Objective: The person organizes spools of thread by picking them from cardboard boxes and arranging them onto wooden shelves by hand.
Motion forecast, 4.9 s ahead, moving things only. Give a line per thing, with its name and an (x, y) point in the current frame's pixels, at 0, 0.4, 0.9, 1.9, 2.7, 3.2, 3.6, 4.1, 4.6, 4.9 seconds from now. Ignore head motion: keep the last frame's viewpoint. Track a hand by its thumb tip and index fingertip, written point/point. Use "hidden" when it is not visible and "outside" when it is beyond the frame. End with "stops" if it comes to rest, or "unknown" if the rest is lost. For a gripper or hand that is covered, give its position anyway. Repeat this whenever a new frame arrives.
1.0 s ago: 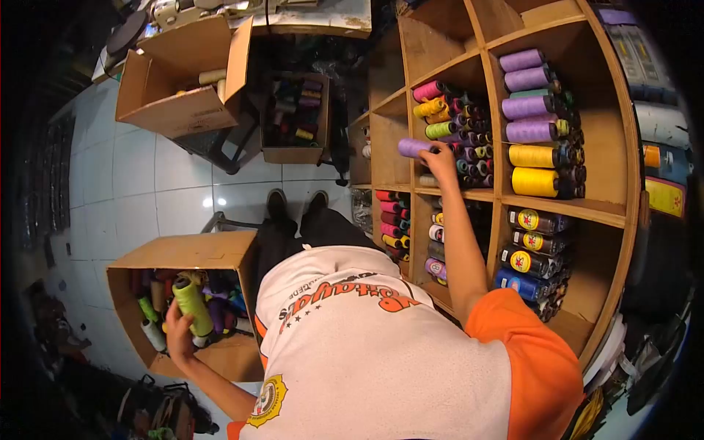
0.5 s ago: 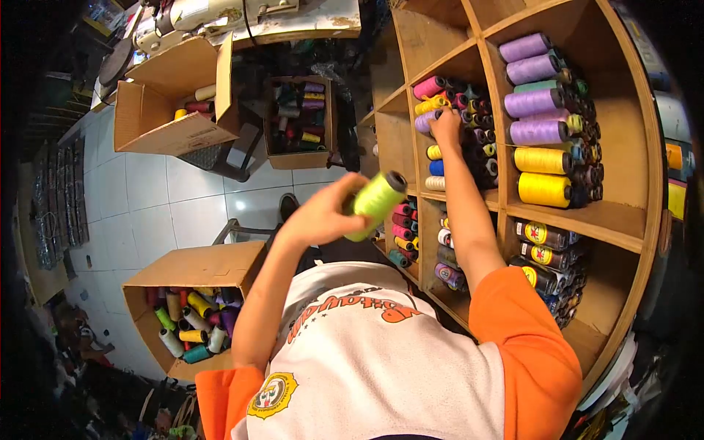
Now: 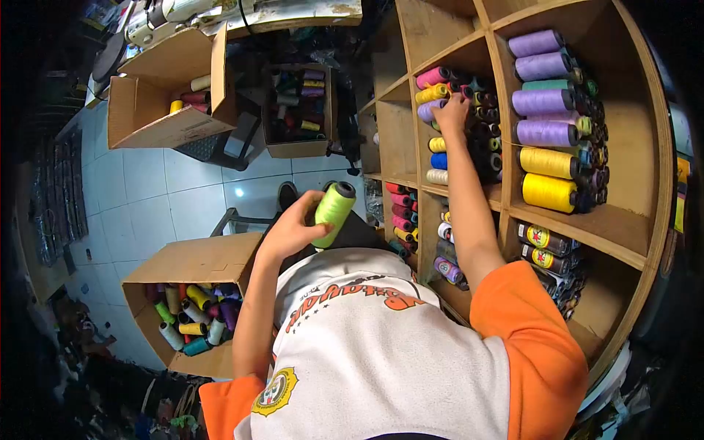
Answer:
lime green thread spool: (332, 214) (376, 174) (435, 130) stops
maroon thread spool: hidden hidden hidden (232, 312) (188, 298) (394, 158) (434, 153) (430, 154) (437, 155) (437, 155)
pale grey thread spool: hidden hidden hidden hidden (198, 357) (277, 261) (255, 246) (284, 237) (375, 168) (467, 137)
left hand: (331, 229)/(328, 200) (364, 210)/(350, 151) (304, 212)/(273, 167) (252, 314)/(232, 313) (173, 345)/(157, 305) (265, 232)/(255, 199) (235, 221)/(226, 203) (272, 214)/(258, 191) (374, 189)/(362, 143) (439, 167)/(457, 121)
right hand: (433, 101)/(452, 93) (387, 176)/(390, 156) (435, 131)/(451, 119) (337, 159)/(344, 146) (203, 271)/(201, 266) (398, 171)/(407, 156) (438, 155)/(446, 145) (434, 149)/(443, 139) (359, 190)/(373, 161) (440, 159)/(480, 135)

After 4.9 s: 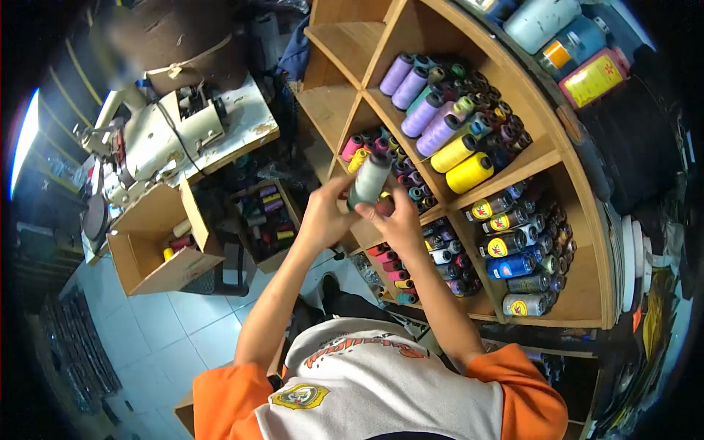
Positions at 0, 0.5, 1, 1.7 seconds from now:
pale grey thread spool: (370, 181) (407, 99) stops
left hand: (364, 211)/(358, 176) (400, 121)/(398, 99) (317, 170)/(314, 170) (269, 407)/(262, 413)
right hand: (357, 206)/(379, 174) (403, 259)/(417, 239) (369, 284)/(365, 280) (278, 283)/(272, 277)

